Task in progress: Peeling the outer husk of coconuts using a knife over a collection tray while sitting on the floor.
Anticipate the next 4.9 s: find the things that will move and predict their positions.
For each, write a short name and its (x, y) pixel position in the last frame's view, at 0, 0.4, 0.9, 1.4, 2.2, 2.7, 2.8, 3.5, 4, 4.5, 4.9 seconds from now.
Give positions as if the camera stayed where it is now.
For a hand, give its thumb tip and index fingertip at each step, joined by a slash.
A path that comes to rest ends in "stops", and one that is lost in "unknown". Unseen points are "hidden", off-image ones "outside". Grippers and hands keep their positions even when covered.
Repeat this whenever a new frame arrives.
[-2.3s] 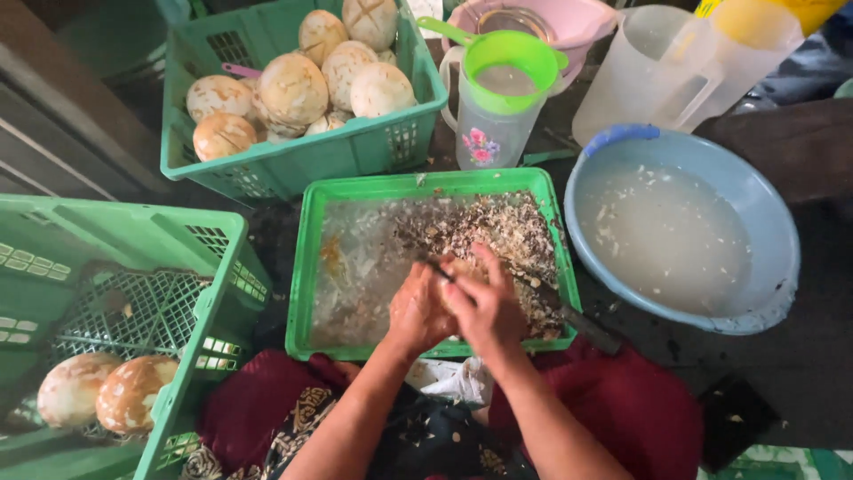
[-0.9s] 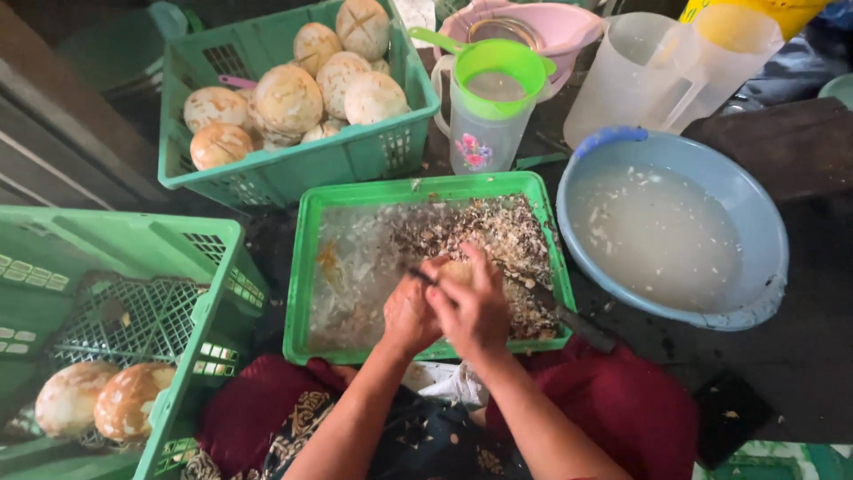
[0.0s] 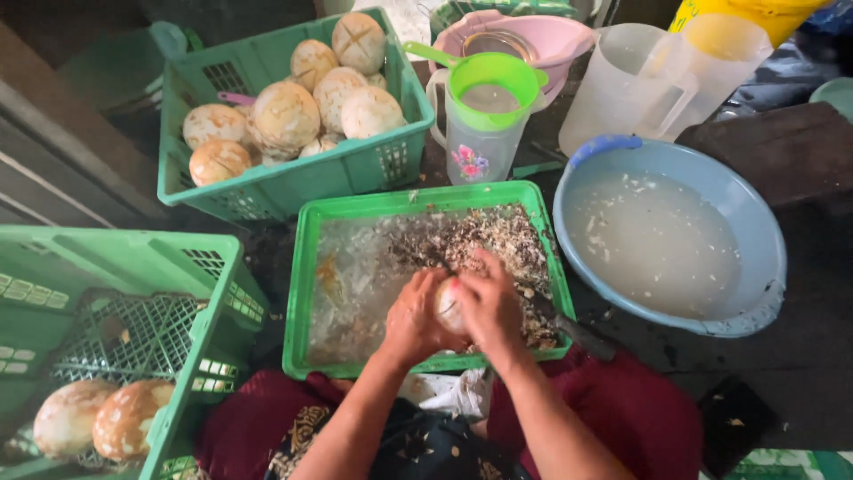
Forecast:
small black peeling knife: (456, 262) (470, 253) (473, 254) (469, 258) (472, 257) (464, 256) (463, 255) (463, 256) (476, 255) (469, 256) (464, 258)
left hand: (467, 340)/(454, 272) (470, 310)/(430, 281) (459, 346)/(440, 268) (464, 347)/(425, 268) (474, 342)/(432, 273) (473, 339)/(439, 271) (470, 339)/(438, 274) (473, 339)/(442, 274) (472, 344)/(435, 268) (461, 348)/(444, 271) (458, 345)/(452, 273)
right hand: (446, 283)/(447, 273) (466, 272)/(467, 266) (471, 266)/(469, 268) (463, 270)/(461, 270) (470, 273)/(463, 269) (459, 275)/(455, 269) (459, 275)/(455, 270) (460, 275)/(456, 270) (477, 270)/(467, 265) (455, 287)/(444, 283) (459, 277)/(452, 263)

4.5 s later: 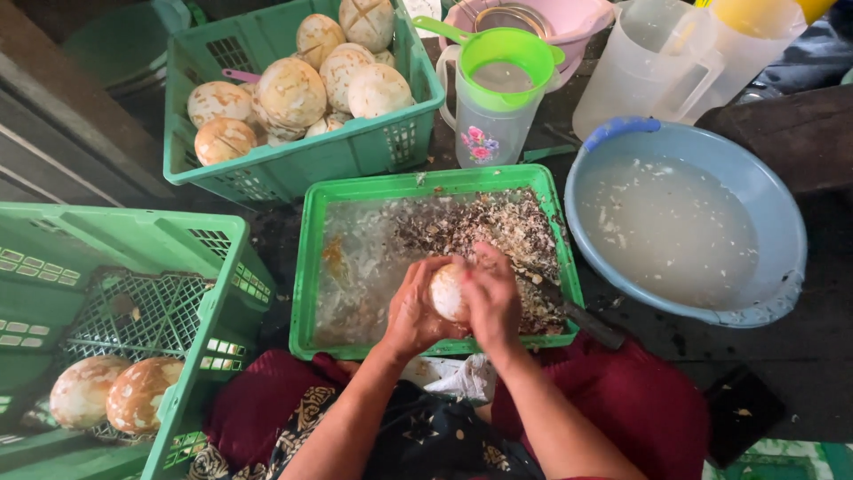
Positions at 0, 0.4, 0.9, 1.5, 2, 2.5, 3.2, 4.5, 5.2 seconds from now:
pale tan coconut: (450, 292) (455, 290) (456, 274) (460, 295) (455, 289) (455, 298) (449, 280) (461, 288) (468, 289)
small black peeling knife: (477, 241) (471, 242) (430, 278) (474, 241) (470, 234) (472, 242) (439, 275) (473, 245) (486, 239)
left hand: (468, 333)/(451, 256) (464, 330)/(460, 257) (468, 312)/(446, 251) (459, 329)/(466, 261) (467, 329)/(449, 259) (459, 335)/(459, 262) (458, 322)/(447, 263) (474, 327)/(452, 263) (472, 321)/(460, 258)
right hand: (462, 272)/(451, 268) (467, 261)/(460, 247) (445, 288)/(442, 271) (470, 262)/(455, 260) (461, 259)/(457, 247) (471, 275)/(454, 264) (444, 281)/(442, 269) (470, 267)/(461, 261) (479, 257)/(467, 254)

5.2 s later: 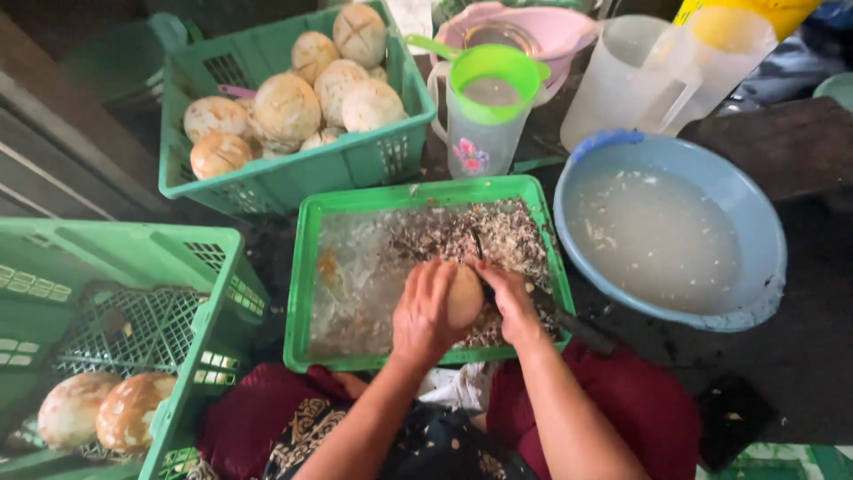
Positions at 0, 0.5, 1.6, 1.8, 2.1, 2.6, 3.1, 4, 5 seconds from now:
pale tan coconut: (461, 296) (448, 293) (455, 292) (453, 280) (447, 293) (457, 296) (447, 295) (449, 287) (451, 274)
small black peeling knife: (478, 247) hidden (472, 245) (425, 286) (443, 259) (475, 249) (467, 255) (447, 266) (435, 273)
left hand: (465, 328)/(454, 266) (464, 333)/(444, 262) (468, 335)/(444, 265) (465, 321)/(443, 260) (463, 323)/(443, 262) (471, 332)/(445, 271) (461, 329)/(436, 271) (460, 315)/(437, 262) (462, 314)/(441, 258)
right hand: (472, 264)/(460, 262) (460, 284)/(453, 275) (468, 259)/(459, 257) (437, 296)/(437, 281) (449, 282)/(450, 270) (473, 267)/(466, 273) (461, 278)/(453, 279) (447, 277)/(448, 269) (437, 284)/(439, 267)

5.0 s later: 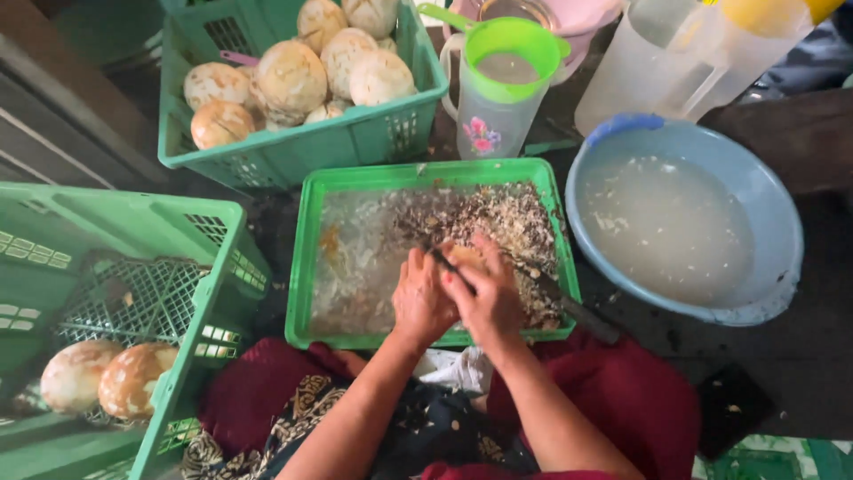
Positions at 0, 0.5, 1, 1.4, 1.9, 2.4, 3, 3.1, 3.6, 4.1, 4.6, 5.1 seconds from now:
pale tan coconut: (460, 265) (461, 280) (463, 282) (462, 281) (457, 283) (456, 283) (454, 280) (454, 280) (461, 281) (461, 279) (455, 276) (463, 281)
small black peeling knife: (445, 264) (473, 240) (481, 234) (478, 235) (465, 251) (464, 251) (463, 249) (462, 249) (489, 235) (501, 230) (446, 269) (479, 239)
left hand: (469, 307)/(451, 250) (477, 313)/(451, 251) (477, 316)/(450, 255) (479, 316)/(451, 253) (481, 315)/(452, 253) (482, 315)/(451, 253) (485, 313)/(451, 253) (484, 313)/(450, 252) (477, 316)/(453, 254) (483, 321)/(442, 249) (478, 311)/(450, 249) (477, 312)/(446, 252)
right hand: (447, 276)/(449, 259) (464, 262)/(466, 253) (467, 254)/(463, 250) (470, 257)/(466, 249) (460, 264)/(457, 256) (460, 264)/(457, 258) (459, 262)/(456, 256) (459, 262)/(455, 256) (474, 252)/(465, 248) (498, 241)/(485, 245) (457, 275)/(456, 261) (467, 251)/(462, 253)

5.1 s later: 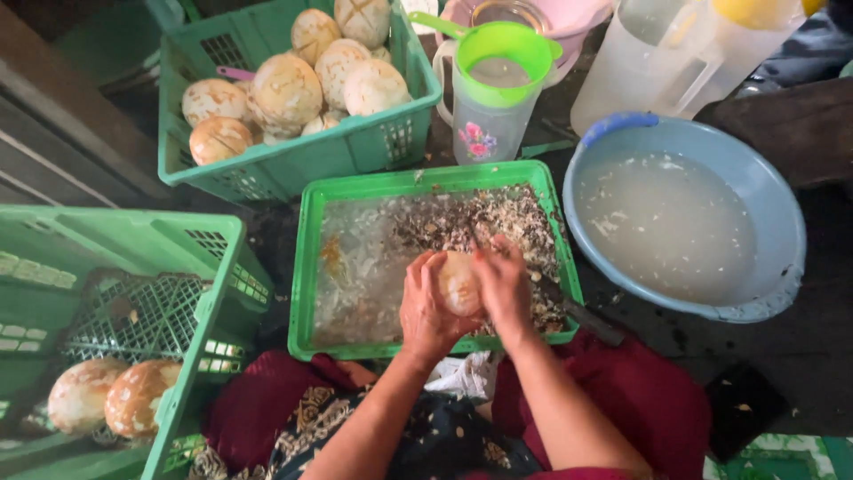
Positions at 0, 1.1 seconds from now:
right hand: (463, 254)/(459, 256) (478, 248)/(480, 242)

